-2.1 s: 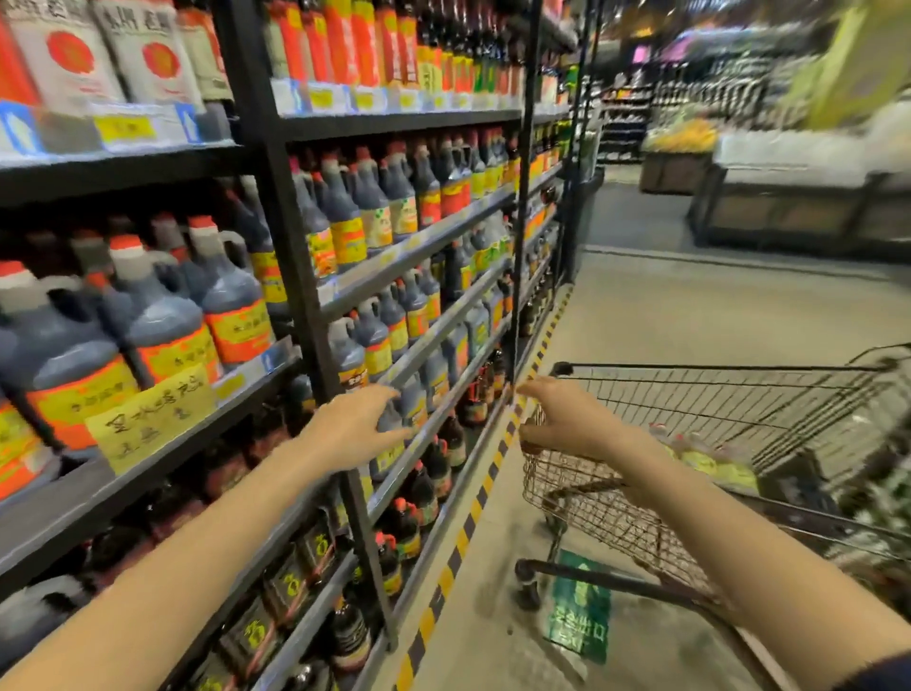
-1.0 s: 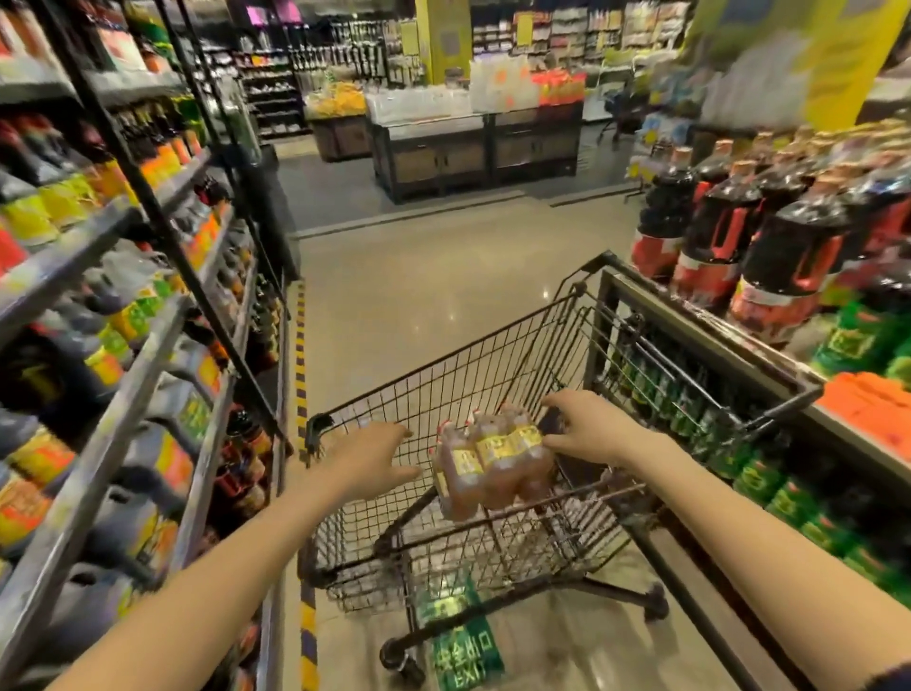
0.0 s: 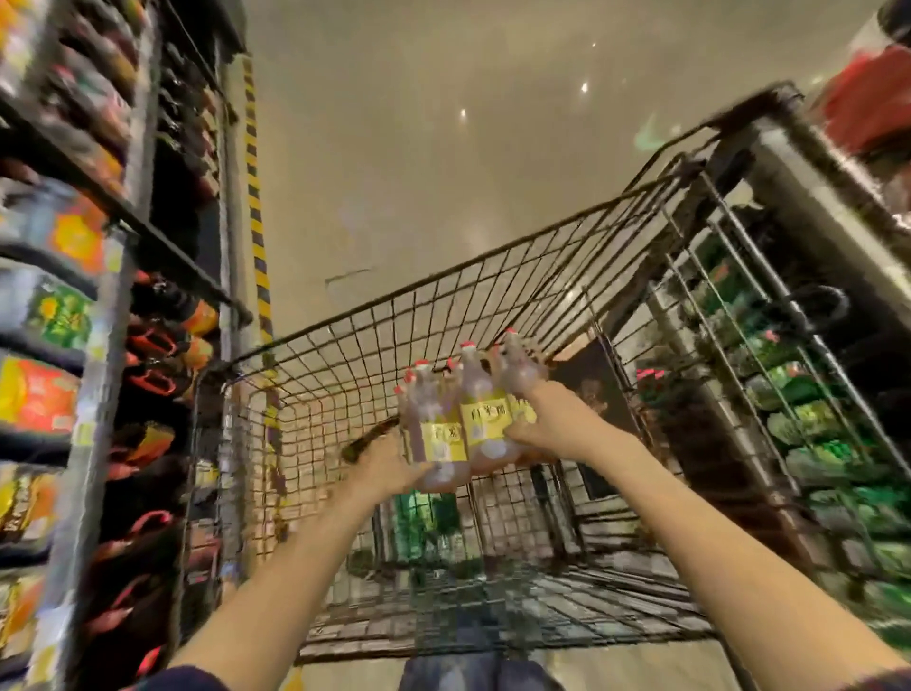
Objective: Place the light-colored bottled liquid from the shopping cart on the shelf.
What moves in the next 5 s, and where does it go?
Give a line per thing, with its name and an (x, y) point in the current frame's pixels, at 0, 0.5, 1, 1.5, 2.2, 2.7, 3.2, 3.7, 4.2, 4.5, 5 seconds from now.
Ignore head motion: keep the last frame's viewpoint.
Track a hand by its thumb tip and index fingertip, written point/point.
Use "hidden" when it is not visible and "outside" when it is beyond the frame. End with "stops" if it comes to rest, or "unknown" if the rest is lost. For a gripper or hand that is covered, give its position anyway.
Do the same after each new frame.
white rice vinegar jug with red cap: (436, 427) (435, 422) (429, 429) (371, 444) (359, 442) (316, 465) outside hidden hidden hidden hidden
white rice vinegar jug with red cap: (483, 410) (481, 404) (481, 408) (484, 410) (458, 416) (432, 397) (114, 538) hidden hidden hidden hidden
left hand: (437, 463)/(405, 443) (470, 450)/(434, 448) (457, 453)/(436, 451) (390, 466)/(375, 464) (375, 467)/(364, 465) (351, 503)/(326, 486) outside unknown
right hand: (504, 433)/(494, 372) (491, 424)/(496, 394) (490, 438)/(499, 406) (471, 438)/(502, 431) (435, 450)/(458, 432) (420, 462)/(429, 428) outside/(128, 648) unknown

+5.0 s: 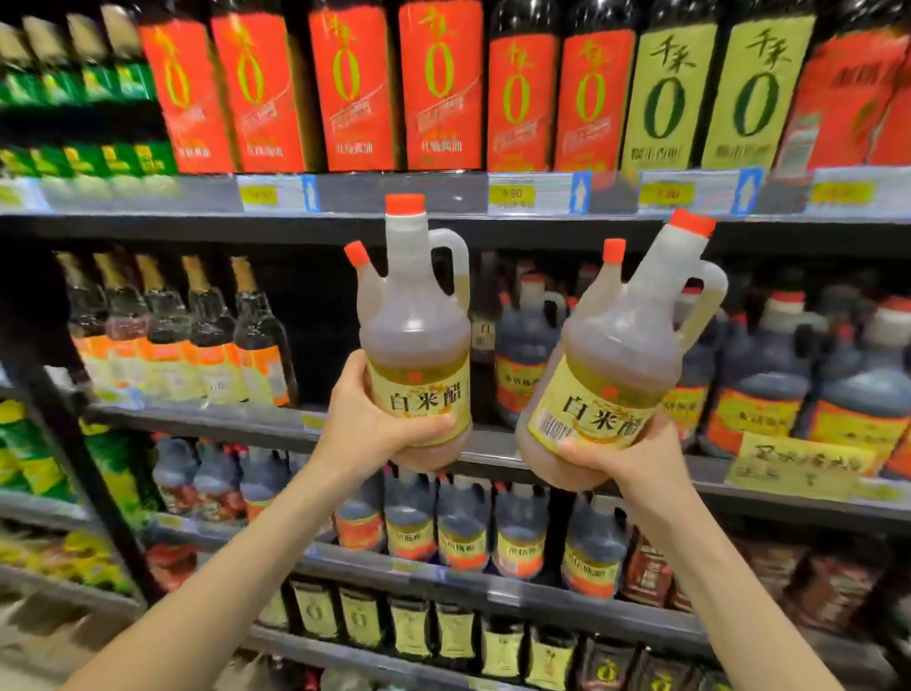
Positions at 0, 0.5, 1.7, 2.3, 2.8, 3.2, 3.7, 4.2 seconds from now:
white rice vinegar jug with red cap: (416, 339) (419, 316) (443, 335) (447, 329) (453, 317) (458, 315) (422, 281) (422, 281)
white rice vinegar jug with red cap: (612, 363) (570, 347) (548, 359) (548, 354) (546, 352) (544, 353) (528, 359) (479, 350)
left hand: (455, 425)/(407, 353) (446, 391)/(408, 325) (468, 393)/(470, 349) (467, 371)/(473, 336) (474, 343)/(463, 319) (478, 341)/(474, 324) (476, 351)/(472, 316) (459, 389)/(470, 321)
right hand: (565, 463)/(583, 389) (524, 421)/(543, 375) (493, 414)/(536, 374) (490, 407)/(534, 373) (497, 406)/(526, 371) (496, 410)/(523, 370) (473, 415)/(518, 376) (440, 417)/(480, 370)

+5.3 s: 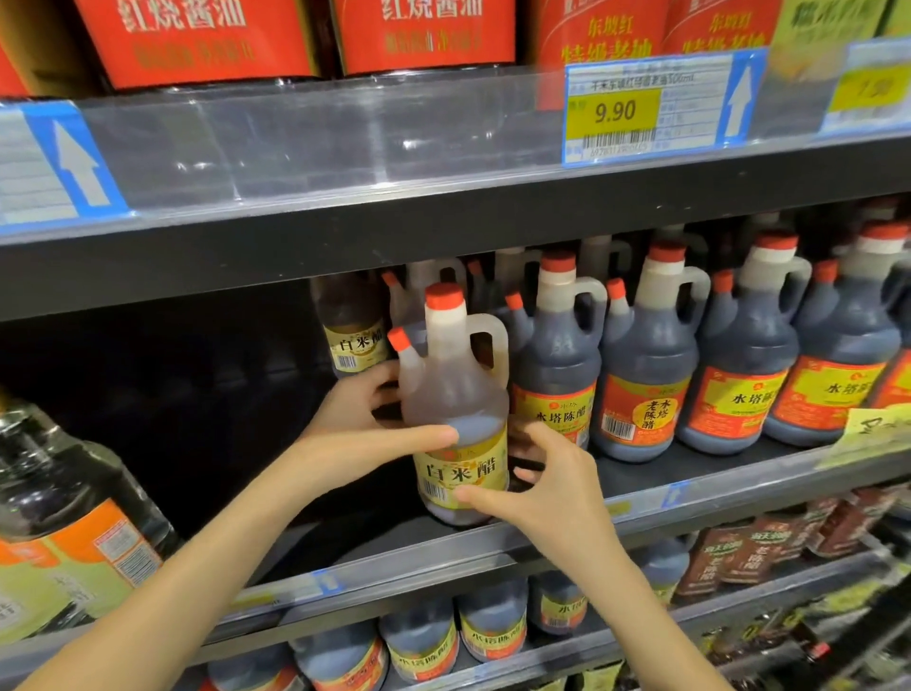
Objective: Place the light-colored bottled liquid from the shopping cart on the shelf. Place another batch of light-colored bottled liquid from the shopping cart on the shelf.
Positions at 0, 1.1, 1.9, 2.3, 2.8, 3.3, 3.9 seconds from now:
white rice vinegar jug with red cap: (455, 410) (451, 372) (451, 379) (451, 379) hidden hidden hidden
left hand: (467, 443)/(443, 367) (454, 391)/(447, 346) (466, 435)/(440, 417) (790, 560)/(725, 469) outside outside unknown
right hand: (447, 490)/(487, 418) (447, 440)/(498, 410) (553, 473)/(559, 402) outside unknown

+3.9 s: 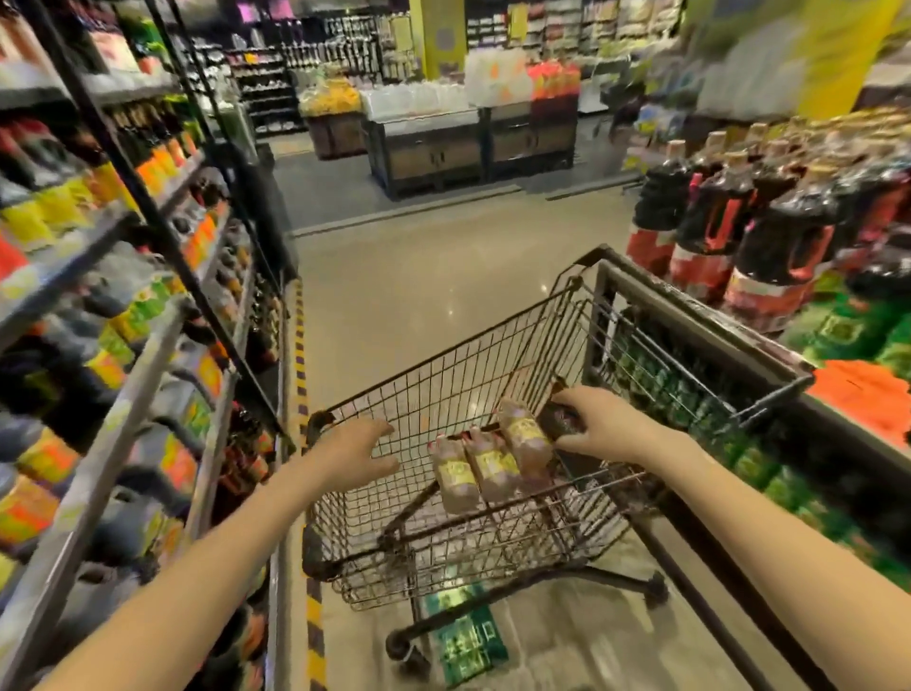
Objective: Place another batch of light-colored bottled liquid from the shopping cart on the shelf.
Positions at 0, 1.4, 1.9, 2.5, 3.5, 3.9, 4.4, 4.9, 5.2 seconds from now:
white rice vinegar jug with red cap: (454, 473) (454, 458) (453, 471) (442, 477) (419, 463) (409, 433) (283, 408) hidden hidden
white rice vinegar jug with red cap: (492, 464) (492, 464) (488, 462) (492, 474) (482, 477) (461, 430) (350, 357) outside hidden
left hand: (407, 457)/(396, 419) (469, 473)/(450, 479) (478, 480)/(450, 492) (456, 488)/(446, 488) (437, 471)/(425, 477) (436, 439)/(415, 451) (363, 416)/(290, 443) unknown
right hand: (551, 440)/(549, 389) (490, 448)/(490, 437) (487, 465)/(493, 456) (488, 470)/(503, 466) (472, 477)/(485, 483) (470, 441)/(474, 432) (392, 400)/(379, 365) outside unknown

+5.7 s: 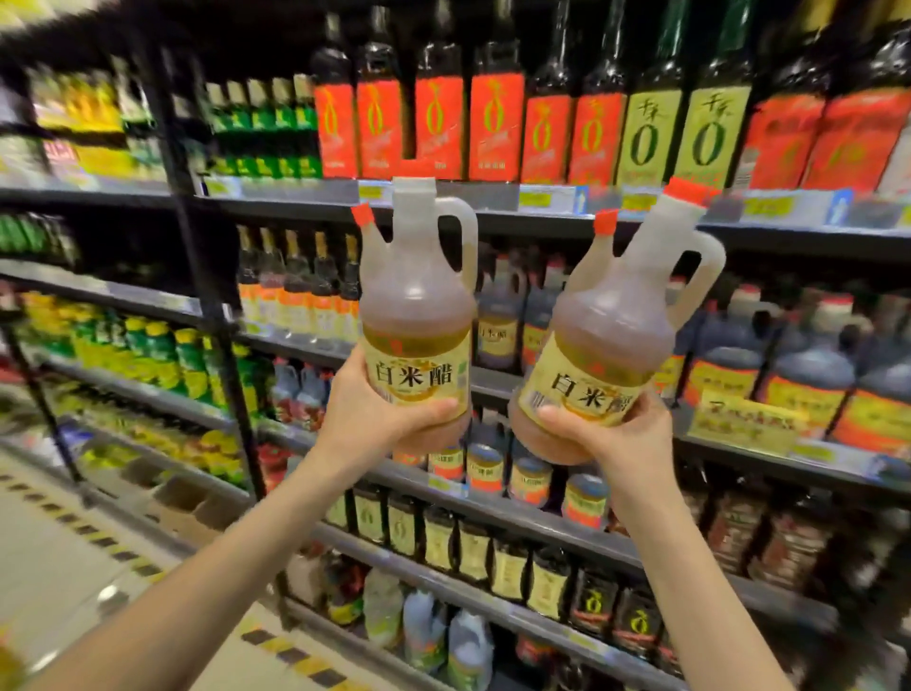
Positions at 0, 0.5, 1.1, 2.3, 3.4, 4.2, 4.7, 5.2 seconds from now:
white rice vinegar jug with red cap: (416, 313) (408, 264) (419, 275) (445, 311) (454, 292) (451, 283) (407, 239) (407, 239)
white rice vinegar jug with red cap: (605, 335) (533, 272) (511, 282) (488, 295) (490, 310) (481, 306) (439, 293) (441, 309)
left hand: (463, 409)/(413, 347) (446, 320)/(403, 285) (440, 325)/(414, 277) (451, 349)/(449, 330) (467, 296)/(465, 290) (461, 287)/(460, 273) (435, 309)/(443, 278) (435, 326)/(445, 299)
right hand: (533, 418)/(579, 364) (491, 333)/(521, 299) (471, 331)/(510, 304) (456, 331)/(494, 314) (457, 345)/(488, 331) (447, 339)/(485, 327) (419, 335)/(458, 317) (427, 346)/(452, 341)

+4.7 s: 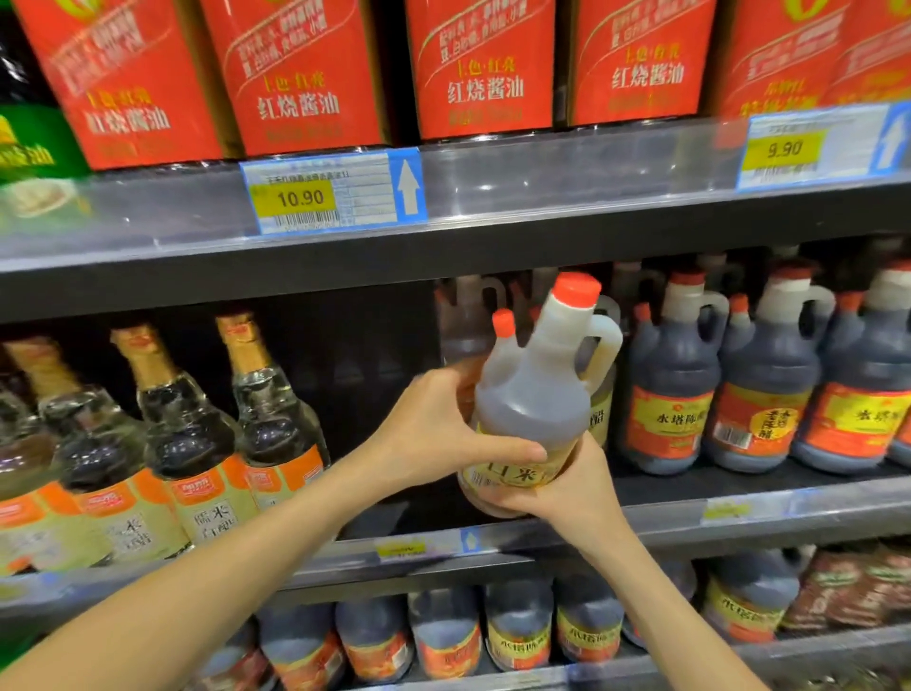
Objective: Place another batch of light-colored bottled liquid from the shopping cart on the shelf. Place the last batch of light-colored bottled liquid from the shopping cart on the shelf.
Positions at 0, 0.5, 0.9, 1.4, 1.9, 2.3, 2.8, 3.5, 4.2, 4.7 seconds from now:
white rice vinegar jug with red cap: (530, 403) (495, 416) (487, 404) (488, 402) (485, 381) (483, 378) (486, 384) (486, 384) hidden hidden
left hand: (548, 449)/(531, 370) (499, 454)/(492, 390) (498, 427)/(488, 381) (490, 414)/(479, 371) (486, 389)/(481, 356) (484, 390)/(480, 355) (484, 432)/(461, 385) outside/(884, 578) outside unknown
right hand: (482, 491)/(520, 415) (470, 485)/(499, 451) (464, 474)/(502, 433) (478, 471)/(528, 470) (483, 444)/(513, 407) (481, 438)/(516, 409) (537, 452)/(568, 447) outside unknown

